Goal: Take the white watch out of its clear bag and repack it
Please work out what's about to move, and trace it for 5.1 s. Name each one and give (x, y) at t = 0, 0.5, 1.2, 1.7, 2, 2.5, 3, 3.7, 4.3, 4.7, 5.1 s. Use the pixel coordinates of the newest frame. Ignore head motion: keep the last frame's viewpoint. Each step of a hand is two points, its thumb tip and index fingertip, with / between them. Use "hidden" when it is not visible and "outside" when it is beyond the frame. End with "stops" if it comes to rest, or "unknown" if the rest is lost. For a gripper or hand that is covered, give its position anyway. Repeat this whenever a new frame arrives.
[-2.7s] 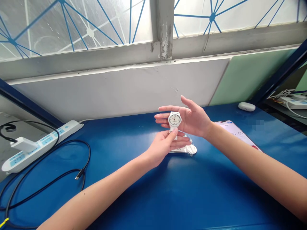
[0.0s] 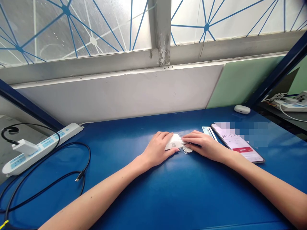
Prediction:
clear plastic bag with white insert and round tag: (175, 142) (175, 141) (177, 141) (178, 142) (178, 142) (177, 142) (177, 142) (177, 143) (177, 142) (177, 143) (180, 146)
right hand: (188, 146)/(181, 143) (193, 148)/(182, 144) (193, 137)/(189, 136) (187, 146)/(178, 138) (187, 147)/(177, 137) (186, 148)/(176, 139) (184, 150)/(176, 138) (179, 156)/(176, 140) (183, 146)/(177, 143) (189, 139)/(178, 133) (189, 141)/(182, 140)

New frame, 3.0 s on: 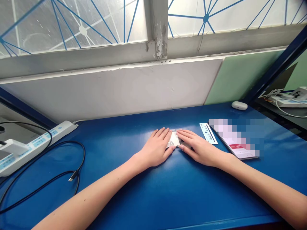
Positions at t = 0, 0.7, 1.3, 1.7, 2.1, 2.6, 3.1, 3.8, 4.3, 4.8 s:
white wristwatch: hidden hidden hidden hidden hidden (184, 133) (181, 137) (181, 143) (181, 143) (178, 140)
clear plastic bag with white insert and round tag: (174, 139) (174, 140) (174, 140) (174, 140) (177, 143) (184, 136) (182, 144) (183, 150) (185, 150) (181, 144)
left hand: (176, 147)/(173, 133) (175, 147)/(174, 133) (175, 148)/(173, 133) (176, 149)/(175, 134) (175, 150)/(178, 132) (173, 147)/(170, 124) (173, 147)/(171, 123) (175, 151)/(176, 130) (179, 167)/(179, 136) (176, 159)/(175, 132)
right hand: (181, 148)/(173, 135) (175, 154)/(173, 138) (180, 143)/(174, 140) (186, 136)/(175, 130) (186, 138)/(179, 137) (191, 124)/(189, 125) (186, 129)/(180, 128) (183, 136)/(177, 133) (183, 137)/(178, 134) (188, 156)/(178, 131)

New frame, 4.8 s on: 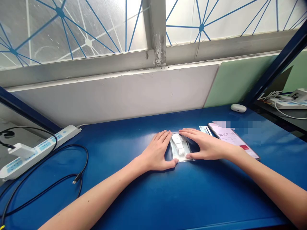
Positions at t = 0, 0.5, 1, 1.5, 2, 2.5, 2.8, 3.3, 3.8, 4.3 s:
left hand: (177, 162)/(175, 134) (178, 163)/(175, 135) (178, 165)/(175, 136) (178, 165)/(175, 136) (177, 165)/(174, 136) (177, 164)/(174, 137) (177, 164)/(173, 137) (176, 162)/(174, 137) (169, 156)/(175, 135) (175, 154)/(172, 137)
right hand: (188, 158)/(178, 134) (191, 160)/(181, 132) (192, 161)/(181, 130) (191, 160)/(181, 130) (189, 161)/(181, 131) (191, 160)/(181, 130) (190, 160)/(181, 131) (190, 160)/(180, 131) (186, 148)/(181, 133) (187, 145)/(182, 136)

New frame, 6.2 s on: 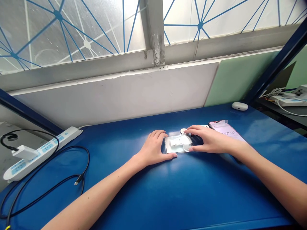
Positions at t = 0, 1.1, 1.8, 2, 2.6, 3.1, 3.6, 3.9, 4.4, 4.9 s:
left hand: (177, 158)/(170, 138) (177, 157)/(170, 137) (176, 152)/(171, 137) (174, 147)/(171, 138) (170, 145)/(163, 123) (176, 157)/(173, 140) (176, 155)/(171, 138) (177, 154)/(168, 139) (177, 155)/(168, 140) (173, 161)/(168, 140)
right hand: (191, 150)/(183, 133) (193, 150)/(184, 132) (193, 152)/(183, 131) (192, 151)/(182, 132) (187, 138)/(181, 131) (192, 154)/(181, 135) stops

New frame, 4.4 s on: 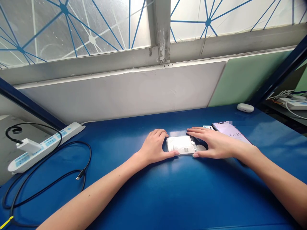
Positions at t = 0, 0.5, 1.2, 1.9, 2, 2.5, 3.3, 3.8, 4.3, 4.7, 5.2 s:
left hand: (179, 155)/(170, 139) (175, 161)/(170, 139) (174, 159)/(176, 135) (174, 158)/(174, 137) (174, 157)/(174, 137) (175, 158)/(174, 138) (174, 157)/(174, 138) (174, 157)/(174, 138) (174, 158)/(174, 139) (172, 156)/(173, 137) (170, 153)/(173, 136)
right hand: (196, 156)/(186, 133) (196, 155)/(187, 132) (195, 155)/(186, 133) (196, 153)/(188, 132) (195, 153)/(188, 132) (188, 145)/(183, 131) (192, 143)/(181, 135) (196, 143)/(179, 138) (198, 140)/(182, 137) (196, 138)/(190, 141) (190, 142)/(186, 140)

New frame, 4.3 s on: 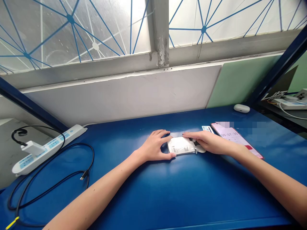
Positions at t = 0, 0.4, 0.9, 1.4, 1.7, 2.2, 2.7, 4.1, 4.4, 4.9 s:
white wristwatch: hidden hidden hidden hidden hidden hidden (190, 140) (188, 138) (195, 128) (205, 114)
clear plastic bag with white insert and round tag: (181, 145) (179, 142) (178, 142) (175, 142) stops
left hand: (175, 158)/(174, 139) (173, 155)/(173, 137) (171, 153)/(173, 137) (174, 153)/(173, 135) (174, 153)/(174, 136) (175, 155)/(174, 136) (175, 153)/(173, 136) (170, 151)/(171, 137) (170, 151)/(171, 138) (172, 152)/(172, 134)
right hand: (198, 140)/(183, 137) (196, 138)/(190, 140) (190, 142)/(186, 140) (188, 142)/(184, 142) (187, 145)/(183, 141) (188, 143)/(185, 140) (194, 142)/(193, 140) (192, 139)/(186, 138) (202, 128)/(197, 128) (211, 117)/(203, 115)

